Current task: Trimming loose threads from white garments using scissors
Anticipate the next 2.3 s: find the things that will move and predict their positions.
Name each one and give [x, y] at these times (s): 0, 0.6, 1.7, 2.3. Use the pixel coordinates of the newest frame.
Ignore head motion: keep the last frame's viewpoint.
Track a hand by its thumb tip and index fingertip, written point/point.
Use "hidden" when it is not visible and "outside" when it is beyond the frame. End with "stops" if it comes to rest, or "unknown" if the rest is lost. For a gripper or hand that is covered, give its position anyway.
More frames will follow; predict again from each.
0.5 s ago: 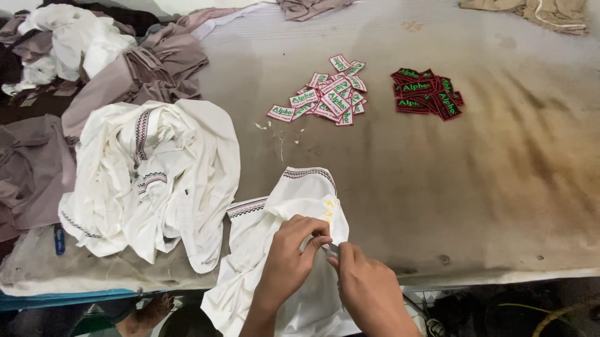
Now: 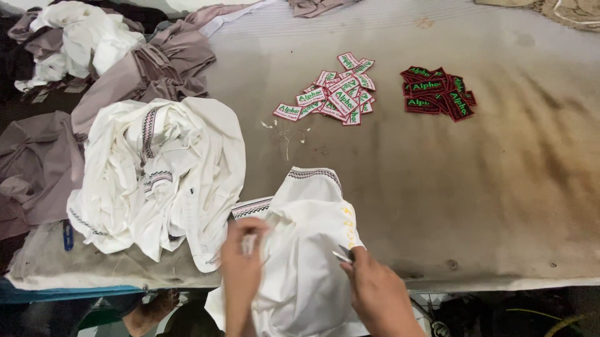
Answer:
small metal thread scissors: [346, 256] [373, 238] [386, 261] [382, 274]
left hand: [264, 232]/[264, 227] [347, 251]/[331, 233] [330, 238]/[326, 238] [323, 237]/[322, 241]
right hand: [344, 267]/[356, 265] [353, 237]/[349, 244] [358, 254]/[364, 258] [355, 266]/[360, 271]

